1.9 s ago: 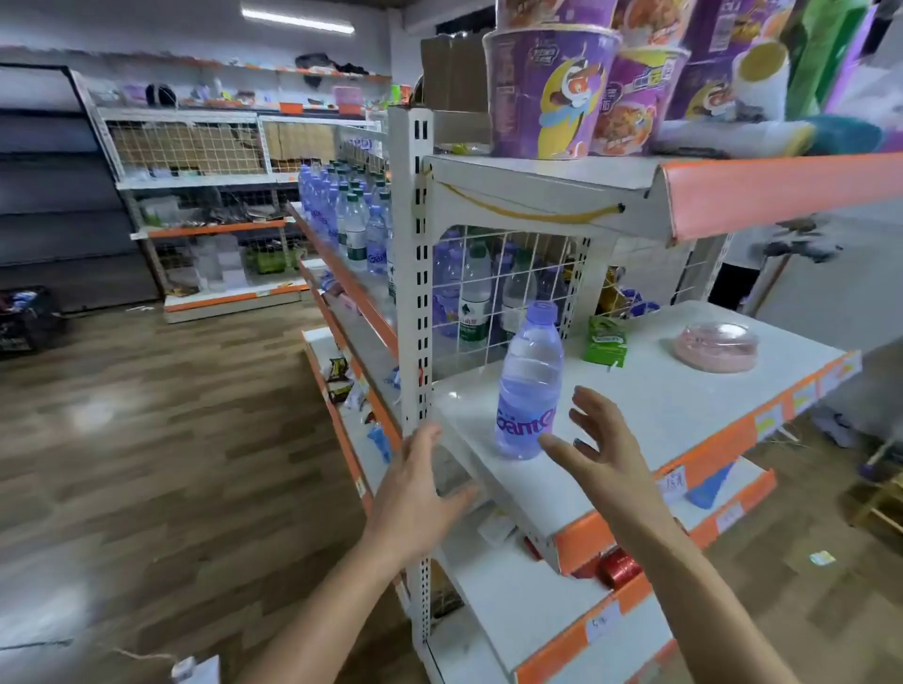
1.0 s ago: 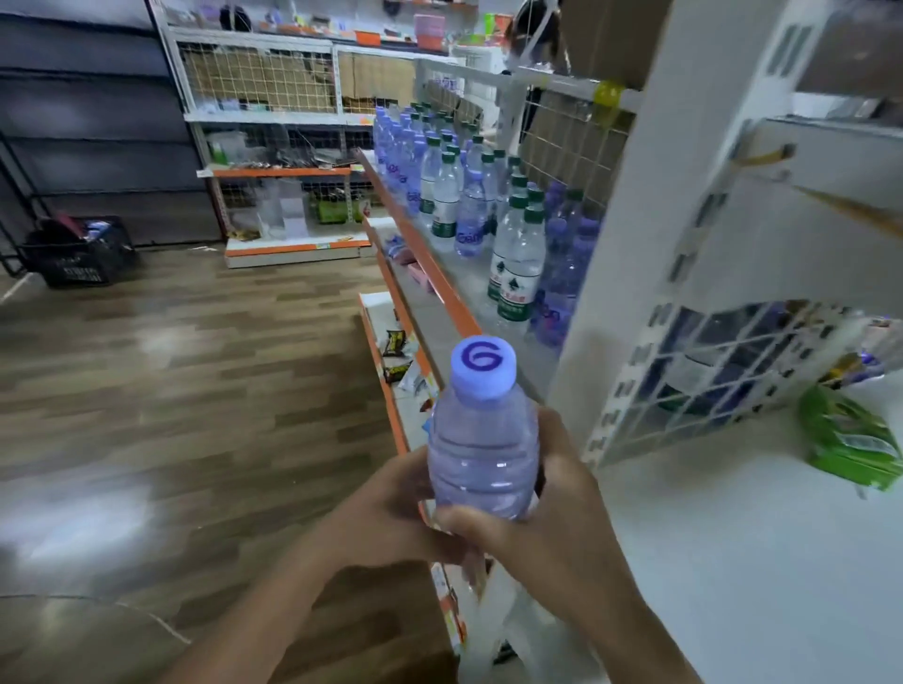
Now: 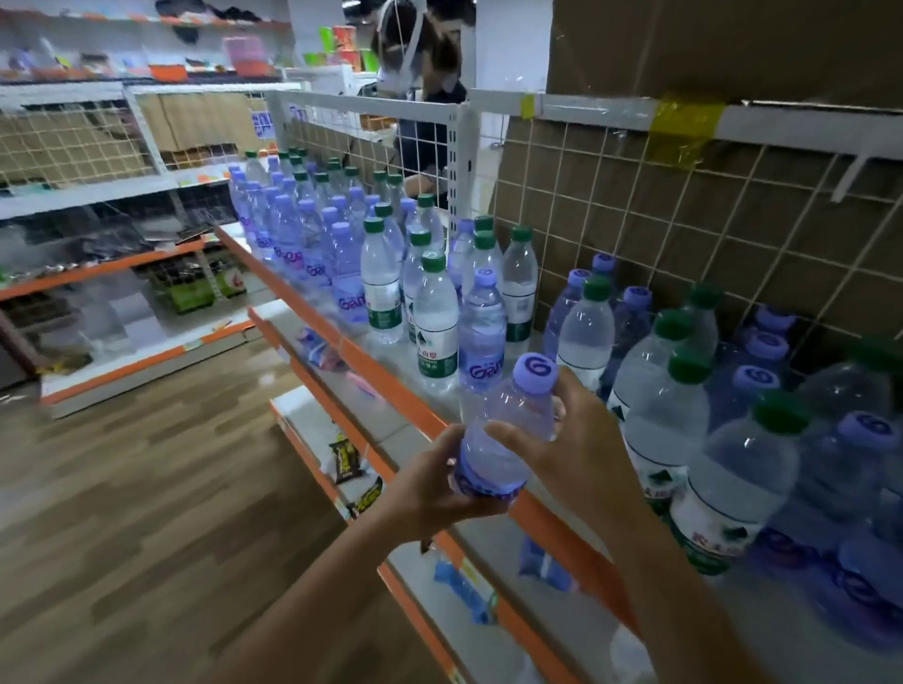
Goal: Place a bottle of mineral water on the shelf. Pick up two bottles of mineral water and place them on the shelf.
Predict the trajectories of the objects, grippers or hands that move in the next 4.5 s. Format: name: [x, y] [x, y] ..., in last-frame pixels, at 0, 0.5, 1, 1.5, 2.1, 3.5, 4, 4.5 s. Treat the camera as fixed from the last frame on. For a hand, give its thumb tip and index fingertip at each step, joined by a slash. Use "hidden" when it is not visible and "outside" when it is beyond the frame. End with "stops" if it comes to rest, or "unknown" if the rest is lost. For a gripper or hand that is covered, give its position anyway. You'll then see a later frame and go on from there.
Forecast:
purple-capped Ganten water bottle: [505, 430] [536, 384] [539, 396] stops
green-capped Nongfu water bottle: hidden outside outside outside outside outside [787, 173] [242, 249]
green-capped Nongfu water bottle: hidden hidden outside outside outside outside [614, 378] [312, 238]
left hand: [508, 507]/[491, 437] [529, 436]/[538, 386] [538, 384]/[554, 342] [708, 333]/[722, 303] [894, 438]/outside outside outside [221, 143]/[221, 116]
right hand: [480, 426]/[510, 386] [507, 365]/[534, 342] [540, 330]/[585, 290] [825, 407]/[842, 369] outside outside unknown

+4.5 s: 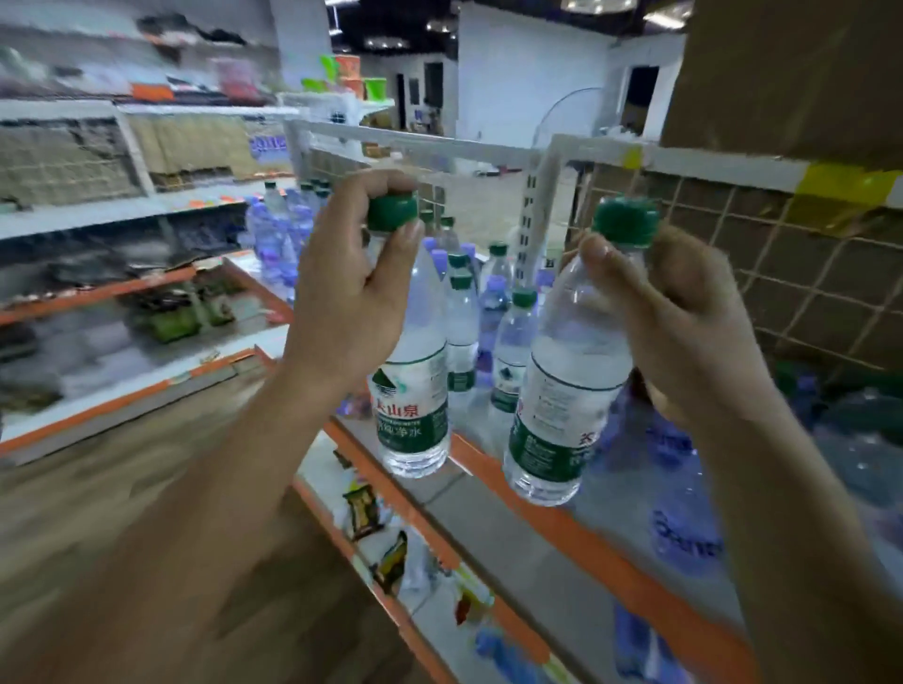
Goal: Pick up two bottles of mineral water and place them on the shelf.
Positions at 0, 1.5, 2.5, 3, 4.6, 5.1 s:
green-capped Nongfu water bottle: [406, 346] [228, 232] [248, 147] [286, 202] [298, 225] [298, 225]
green-capped Nongfu water bottle: [576, 360] [249, 216] [284, 239] stops
purple-capped Ganten water bottle: hidden [237, 174] hidden hidden [290, 194] [289, 201]
purple-capped Ganten water bottle: hidden hidden [319, 210] [319, 210] [315, 192] [307, 208]
left hand: [411, 217]/[414, 183] [226, 196]/[226, 181] [230, 102]/[235, 96] [285, 172]/[287, 163] [294, 183]/[300, 182] unknown
right hand: [568, 230]/[562, 252] [229, 181]/[241, 183] [265, 206]/[268, 200] [272, 191]/[281, 191] [325, 181]/[335, 176] unknown

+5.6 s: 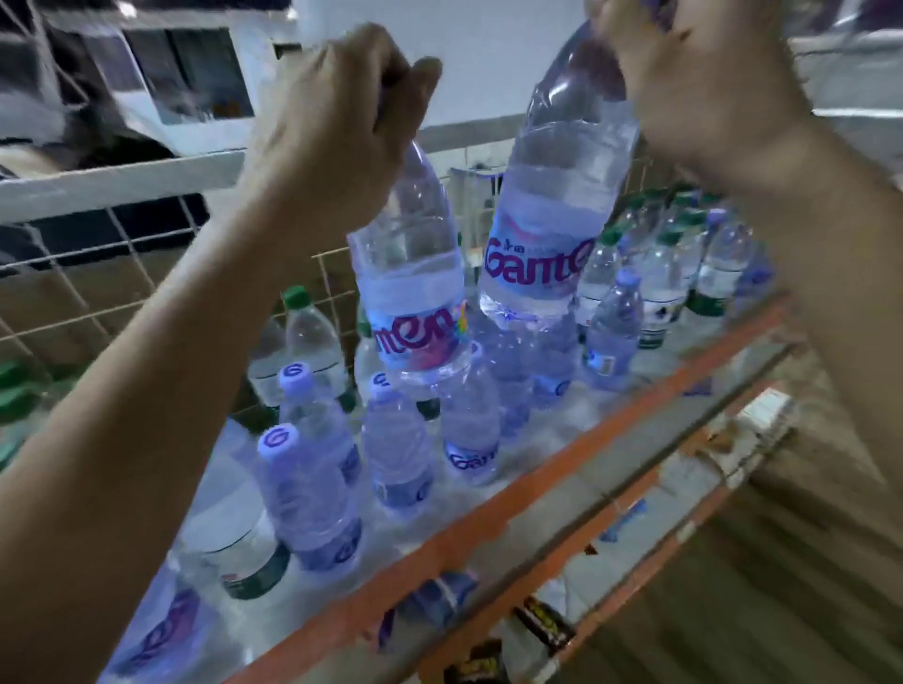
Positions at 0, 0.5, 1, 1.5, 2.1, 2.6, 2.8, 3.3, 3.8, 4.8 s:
purple-capped Ganten water bottle: [476, 341] [754, 265] [814, 216] [750, 241] [735, 259] [728, 265] stops
purple-capped Ganten water bottle: [617, 318] [899, 280] [893, 234] [807, 231] [826, 222] [801, 236] [801, 236] [800, 235] [800, 235] hidden
green-capped Nongfu water bottle: hidden hidden hidden [736, 205] [736, 205] [736, 205] [736, 205] [736, 205] [740, 209] [748, 94]
green-capped Nongfu water bottle: hidden hidden hidden [781, 187] [781, 187] [781, 187] [781, 187] [781, 187] [776, 197] [786, 73]

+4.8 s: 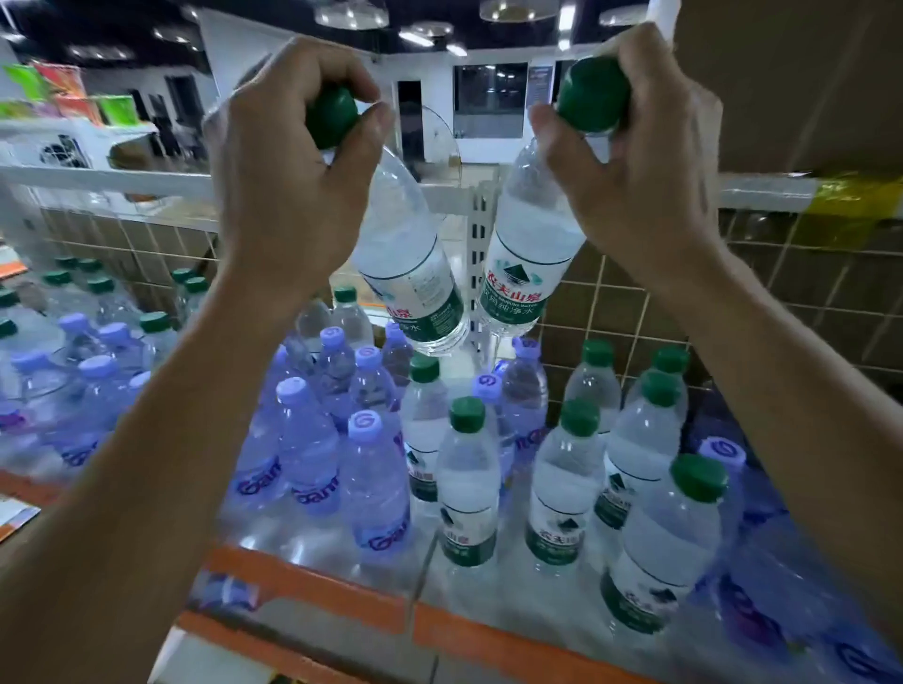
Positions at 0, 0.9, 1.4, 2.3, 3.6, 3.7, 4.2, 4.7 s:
green-capped Nongfu water bottle: [392, 233] [57, 223] [40, 230] [111, 315] [0, 295] [0, 295] hidden hidden
green-capped Nongfu water bottle: [543, 212] [163, 189] [47, 197] [108, 314] [23, 308] hidden hidden hidden
purple-capped Ganten water bottle: hidden hidden [86, 349] [86, 349] [6, 210] [32, 205] [247, 241] [512, 313]
purple-capped Ganten water bottle: hidden hidden [123, 367] [123, 367] [84, 212] [113, 210] [373, 264] [688, 322]
left hand: [384, 92]/[374, 85] [31, 139]/[30, 135] [54, 176]/[59, 168] [120, 295]/[135, 275] outside/[2, 127] [3, 96]/[31, 120] [244, 123]/[259, 146] [553, 221]/[526, 227]
right hand: [539, 95]/[579, 99] [182, 128]/[222, 117] [78, 154]/[122, 145] [143, 308]/[141, 294] [48, 120]/[91, 137] [77, 110]/[108, 129] [345, 126]/[395, 161] [752, 195]/[775, 228]

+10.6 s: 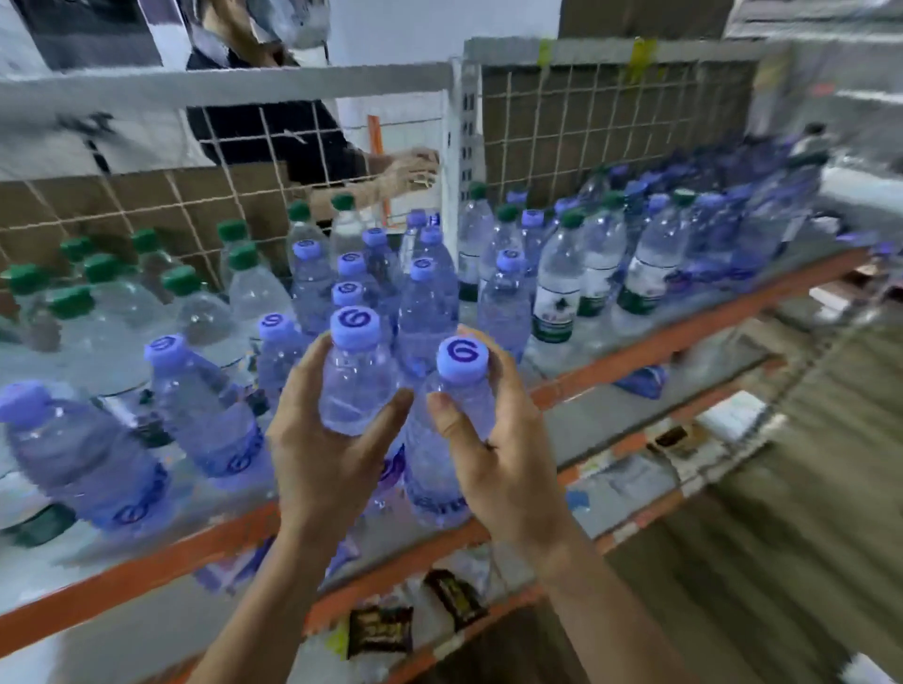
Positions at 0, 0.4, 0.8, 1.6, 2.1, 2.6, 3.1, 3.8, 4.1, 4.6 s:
purple-capped Ganten water bottle: [360, 402] [615, 296] [741, 188] [726, 154] [707, 195] [697, 205] hidden hidden hidden hidden
purple-capped Ganten water bottle: [451, 434] [676, 334] [796, 214] [744, 170] [726, 200] [732, 194] hidden hidden hidden hidden
green-capped Nongfu water bottle: hidden hidden hidden [746, 160] [746, 160] [746, 160] [746, 160] [773, 142] [833, 77] outside
green-capped Nongfu water bottle: hidden hidden hidden [809, 156] [809, 156] [809, 156] [809, 156] [848, 125] outside outside
left hand: [400, 388]/[340, 333] [649, 293]/[600, 253] [779, 183]/[734, 152] [732, 150]/[712, 128] [716, 193]/[692, 176] [722, 163]/[694, 159] [768, 140]/[752, 121] [776, 128]/[757, 119] [834, 59]/[819, 44] outside
right hand: [429, 390]/[447, 332] [689, 286]/[684, 264] [814, 164]/[817, 147] [738, 146]/[738, 137] [724, 177]/[723, 172] [772, 110]/[761, 98] [822, 121]/[824, 109] [839, 103]/[839, 96] [894, 25]/[893, 14] outside

